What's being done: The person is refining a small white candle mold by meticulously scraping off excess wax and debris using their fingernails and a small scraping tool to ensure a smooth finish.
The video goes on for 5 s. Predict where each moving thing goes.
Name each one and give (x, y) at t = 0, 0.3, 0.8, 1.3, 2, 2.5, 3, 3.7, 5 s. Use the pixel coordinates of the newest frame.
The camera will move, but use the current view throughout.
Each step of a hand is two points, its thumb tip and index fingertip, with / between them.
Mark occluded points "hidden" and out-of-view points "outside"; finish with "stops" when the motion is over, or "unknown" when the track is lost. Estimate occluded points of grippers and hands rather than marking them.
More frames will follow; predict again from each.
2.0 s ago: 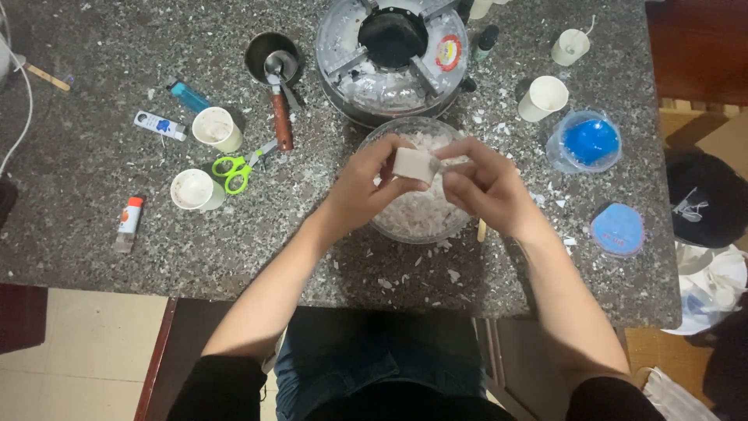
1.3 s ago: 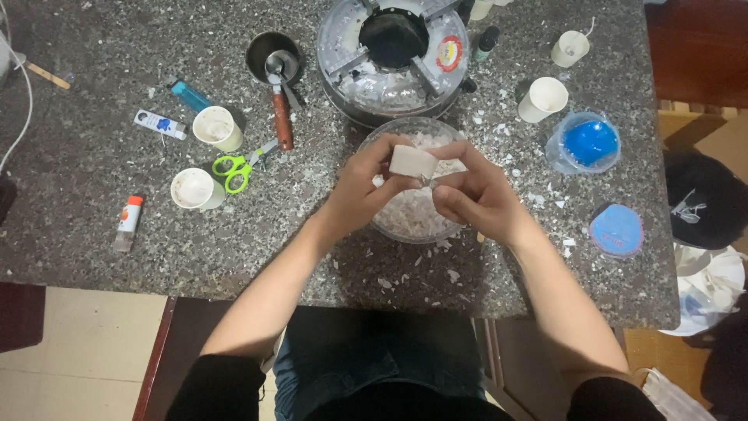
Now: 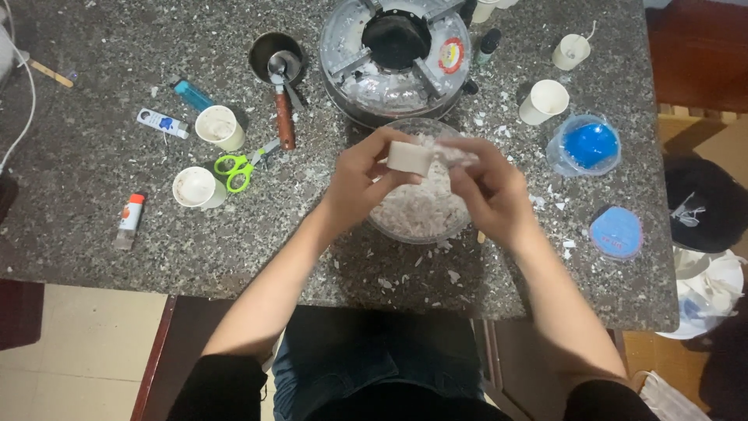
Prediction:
small metal scraping blade: (453, 156) (426, 180) (427, 181) (452, 163) (453, 166) (443, 172) (433, 179) (445, 166) (446, 165)
left hand: (425, 178)/(420, 147) (423, 175)/(423, 130) (423, 177)/(419, 137) (430, 182)/(431, 136) (432, 182)/(414, 150) (417, 163)/(404, 124) (422, 172)/(415, 133) (426, 173)/(417, 142) (425, 178)/(414, 144)
right hand: (454, 171)/(441, 143) (432, 187)/(429, 150) (433, 189)/(429, 156) (447, 174)/(437, 160) (448, 177)/(440, 158) (454, 163)/(441, 134) (436, 183)/(427, 148) (439, 177)/(433, 155) (444, 174)/(437, 155)

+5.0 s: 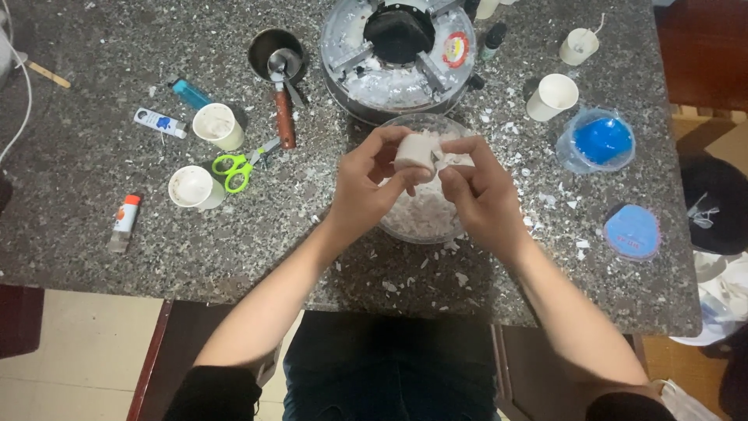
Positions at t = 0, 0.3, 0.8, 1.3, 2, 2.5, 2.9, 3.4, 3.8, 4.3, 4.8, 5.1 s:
small white cylindrical candle: (417, 153) (419, 155) (418, 153) (420, 157) (405, 143) (412, 145) (407, 143) (406, 145) (407, 149) (413, 149) (412, 153) (410, 155)
small metal scraping blade: (452, 160) (458, 152) (436, 170) (455, 160) (462, 114) (444, 133) (439, 137) (434, 138) (435, 145) (442, 148) (439, 144) (435, 151)
left hand: (430, 173)/(418, 138) (436, 173)/(417, 136) (435, 170)/(422, 132) (435, 171)/(422, 136) (421, 158)/(395, 122) (420, 163)/(402, 124) (422, 162)/(402, 125) (421, 162)/(401, 128) (421, 166)/(404, 130) (427, 173)/(409, 132) (421, 169)/(412, 139) (422, 170)/(415, 142)
right hand: (450, 170)/(442, 150) (454, 161)/(439, 145) (443, 179)/(433, 145) (448, 171)/(442, 150) (456, 131)/(428, 126) (458, 131)/(445, 138) (445, 139)/(439, 161) (442, 145)/(436, 167) (436, 150)/(437, 176) (449, 147)/(441, 184) (444, 152)/(442, 176) (441, 158)/(445, 182)

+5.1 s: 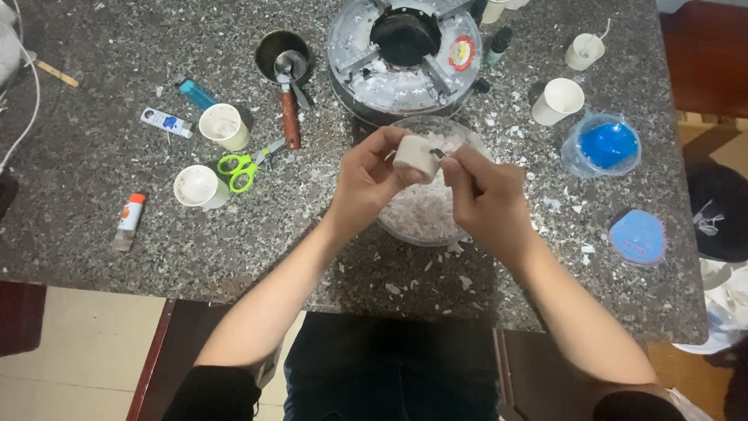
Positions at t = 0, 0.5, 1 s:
small white cylindrical candle: (416, 158) (417, 156) (409, 139)
left hand: (428, 173)/(421, 145) (433, 176)/(421, 146) (410, 150)/(406, 120)
right hand: (446, 161)/(450, 185) (452, 157)/(449, 199) (449, 158)/(437, 137)

